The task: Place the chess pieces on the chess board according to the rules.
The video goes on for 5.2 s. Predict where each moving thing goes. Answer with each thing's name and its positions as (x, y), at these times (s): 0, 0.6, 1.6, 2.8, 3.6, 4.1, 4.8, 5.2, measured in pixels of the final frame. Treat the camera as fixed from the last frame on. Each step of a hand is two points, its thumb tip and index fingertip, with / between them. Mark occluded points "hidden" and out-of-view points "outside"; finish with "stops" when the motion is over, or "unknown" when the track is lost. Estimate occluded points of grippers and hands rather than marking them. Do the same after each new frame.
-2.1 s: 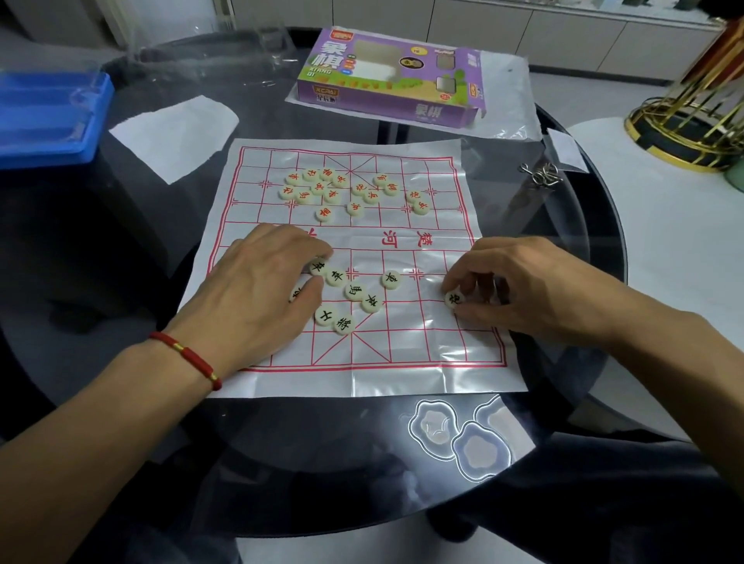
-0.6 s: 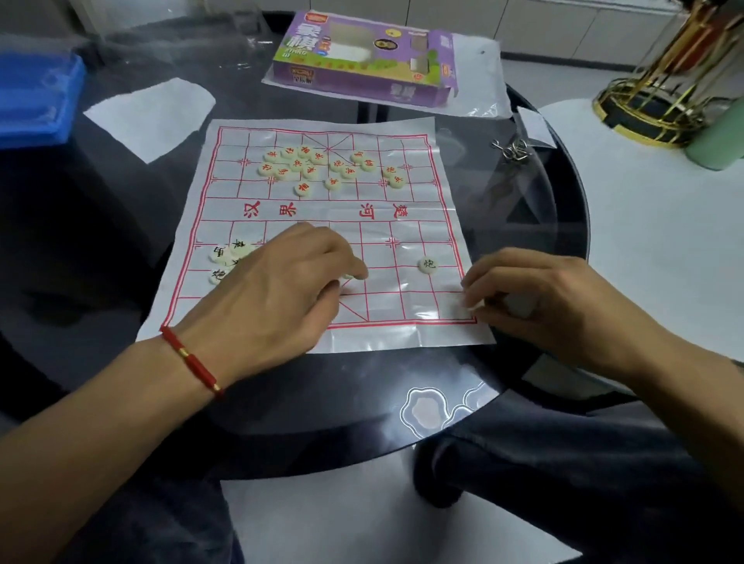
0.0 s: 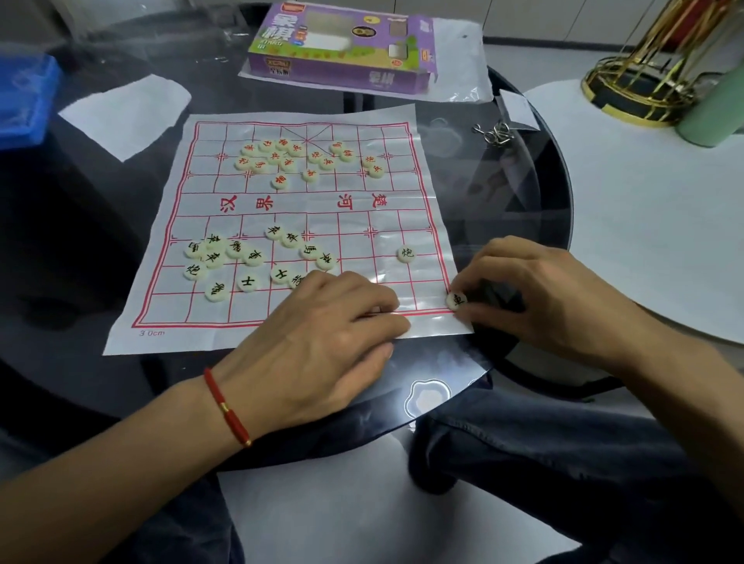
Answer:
black soldier chess piece: (327, 261) (327, 261) (434, 196) (434, 215) (430, 223) (426, 229) (426, 229) hidden
black horse chess piece: (309, 251) (309, 251) (309, 251) (309, 251) (352, 247) (418, 306) stops
left hand: (386, 342)/(397, 328) (384, 339)/(393, 323) (254, 211)/(273, 213) (231, 197)/(253, 208) (241, 216)/(261, 219) (250, 223)/(265, 224) (246, 221)/(263, 223) (241, 216)/(258, 218)
right hand: (460, 311)/(450, 292) (459, 306)/(451, 276) (437, 202)/(426, 186) (429, 225)/(429, 201) (353, 251)/(340, 236) (424, 314)/(404, 296) (412, 314)/(401, 286) (339, 248)/(343, 229)

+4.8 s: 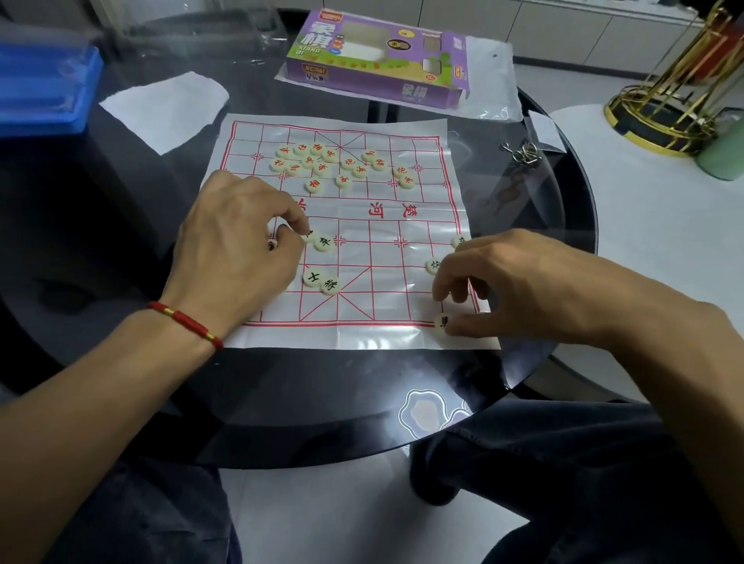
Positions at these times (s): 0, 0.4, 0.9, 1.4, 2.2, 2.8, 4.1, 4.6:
black soldier chess piece: (323, 243) (323, 243) (340, 231) (401, 239) hidden hidden hidden hidden
black soldier chess piece: (310, 236) (310, 236) (310, 236) (310, 236) (310, 236) (350, 234) hidden (331, 240)
black general chess piece: (330, 285) (330, 285) (330, 285) (330, 285) (330, 285) (330, 285) (330, 285) (338, 317)
left hand: (284, 222)/(300, 225) (281, 217)/(295, 220) (267, 214)/(281, 215) (282, 213)/(292, 214) (254, 210)/(258, 196) (237, 201)/(242, 186) (229, 207)/(231, 186) (228, 210)/(238, 195)
right hand: (446, 325)/(433, 297) (377, 255)/(379, 237) (339, 228)/(337, 215) (396, 249)/(406, 228) (322, 235)/(313, 211) (360, 234)/(340, 217) (328, 266)/(327, 250) (333, 326)/(327, 304)

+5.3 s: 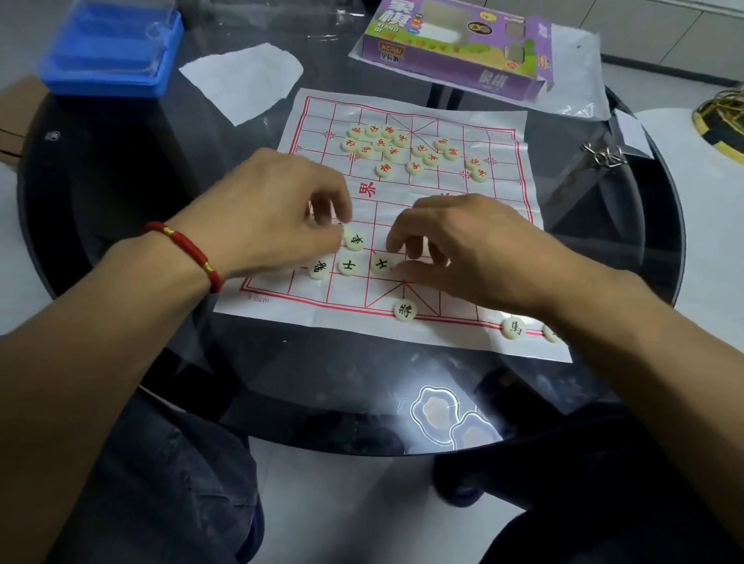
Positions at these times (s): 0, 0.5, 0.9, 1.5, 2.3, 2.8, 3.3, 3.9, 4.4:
black advisor chess piece: (380, 264) (428, 295) (439, 315) stops
black advisor chess piece: (349, 266) (360, 280) (371, 301) (368, 306) stops
black elephant chess piece: (319, 269) (319, 269) (319, 269) (319, 269) (319, 269) (319, 269) (348, 250) (485, 319) (482, 320)
left hand: (345, 226)/(351, 215) (368, 290)/(369, 270) (379, 310)/(386, 287) (377, 318)/(381, 295) (377, 317)/(385, 297) (288, 247)/(305, 232) (289, 238)/(305, 222) (336, 239)/(344, 234) (330, 230)/(338, 229)
right hand: (395, 264)/(386, 243) (428, 302)/(420, 283) (440, 322)/(438, 303) (440, 326)/(434, 301) (400, 323)/(394, 293) (365, 258)/(354, 237) (345, 255)/(337, 236) (475, 338)/(485, 311) (483, 332)/(469, 304)

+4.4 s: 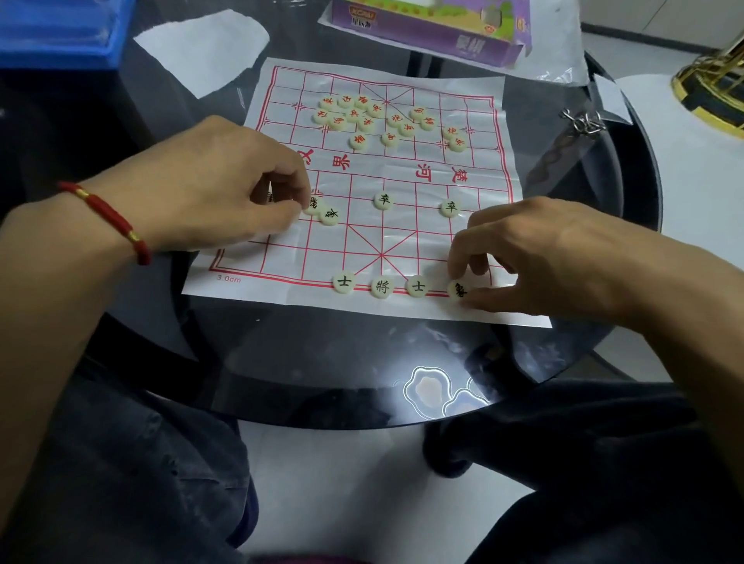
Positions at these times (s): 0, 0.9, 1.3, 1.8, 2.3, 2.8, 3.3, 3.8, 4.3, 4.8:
black chariot chess piece: (330, 215) (330, 215) (330, 215) (293, 207) (221, 274) (220, 277) (219, 270) stops
black cannon chess piece: (270, 221) (270, 221) (270, 221) (270, 221) (270, 221) (270, 222) (273, 250) (267, 234) (262, 218) (265, 217)
left hand: (300, 204)/(309, 203) (262, 207)/(275, 194) (242, 232)/(252, 226) (293, 196)/(293, 196) (232, 265)/(234, 258) (214, 287)/(211, 255) (222, 285)/(226, 256) (219, 252)/(222, 226) (238, 236)/(259, 210) (243, 225)/(273, 196)
right hand: (459, 301)/(446, 275) (436, 277)/(434, 250) (333, 208)/(330, 180) (264, 217)/(300, 201) (322, 185)/(319, 188) (261, 222)/(259, 199) (269, 253)/(261, 227) (299, 207)/(293, 185) (271, 211)/(264, 184) (304, 203)/(297, 200)

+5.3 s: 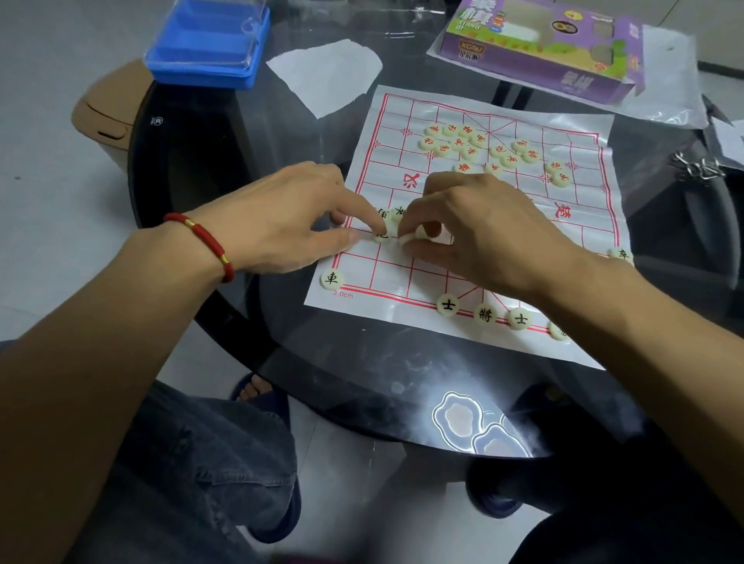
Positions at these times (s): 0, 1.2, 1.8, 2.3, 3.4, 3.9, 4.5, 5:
black soldier chess piece: (406, 238) (418, 212) (420, 214) hidden hidden (423, 219) stops
black soldier chess piece: (399, 214) (400, 219) (401, 220) (399, 184) (357, 202) stops
black elephant chess piece: (420, 230) (420, 230) (420, 230) (420, 230) (420, 230) (426, 237) (429, 250) (416, 300)
left hand: (363, 233)/(393, 215) (394, 205)/(410, 197) (377, 199)/(394, 189) (386, 183)/(393, 171) (353, 179)/(344, 190) (360, 202)/(358, 188) (357, 205)/(360, 174) (350, 208)/(363, 179)
right hand: (404, 237)/(393, 222) (427, 201)/(410, 200) (423, 190)/(410, 188) (402, 185)/(393, 169) (436, 213)/(424, 207) (421, 229)/(439, 221) (429, 250)/(418, 231) (418, 303)/(402, 288)

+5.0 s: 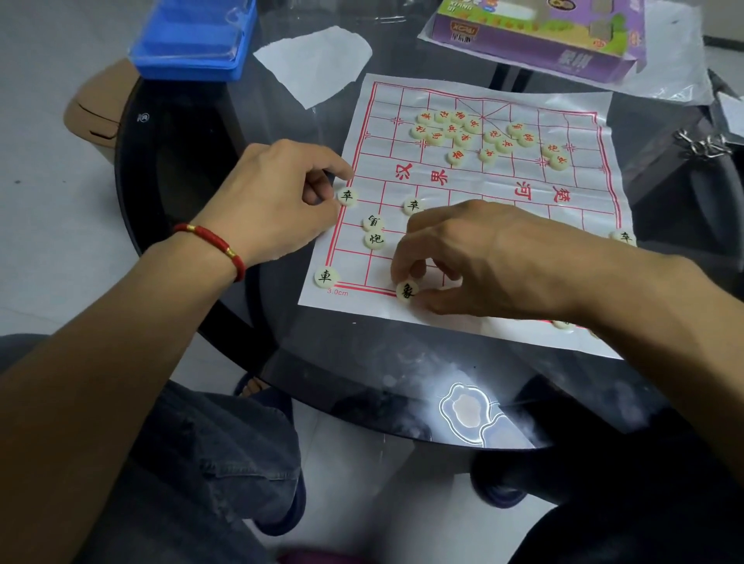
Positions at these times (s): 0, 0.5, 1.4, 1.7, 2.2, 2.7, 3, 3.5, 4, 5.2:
black cannon chess piece: (374, 240) (376, 239) (386, 248) (390, 229) (377, 228) stops
black horse chess piece: (373, 223) (374, 225) (375, 227) (360, 225) (346, 226) (375, 213) (377, 270) (370, 285) (369, 286) (362, 293)
left hand: (339, 198)/(351, 168) (372, 241)/(385, 223) (380, 221)/(395, 198) (367, 220)/(366, 197) (360, 224)/(352, 198) (386, 220)/(361, 202) (348, 198)/(336, 189) (345, 185)/(342, 155) (349, 193)/(343, 163) (390, 147)/(404, 127)
right hand: (409, 294)/(393, 278) (426, 219)/(416, 209) (383, 249)/(383, 231) (385, 225)/(390, 209) (388, 223)/(388, 196) (385, 207)/(381, 210) (373, 260)/(359, 263) (374, 258)/(363, 264) (362, 270)/(367, 268) (611, 135)/(585, 132)

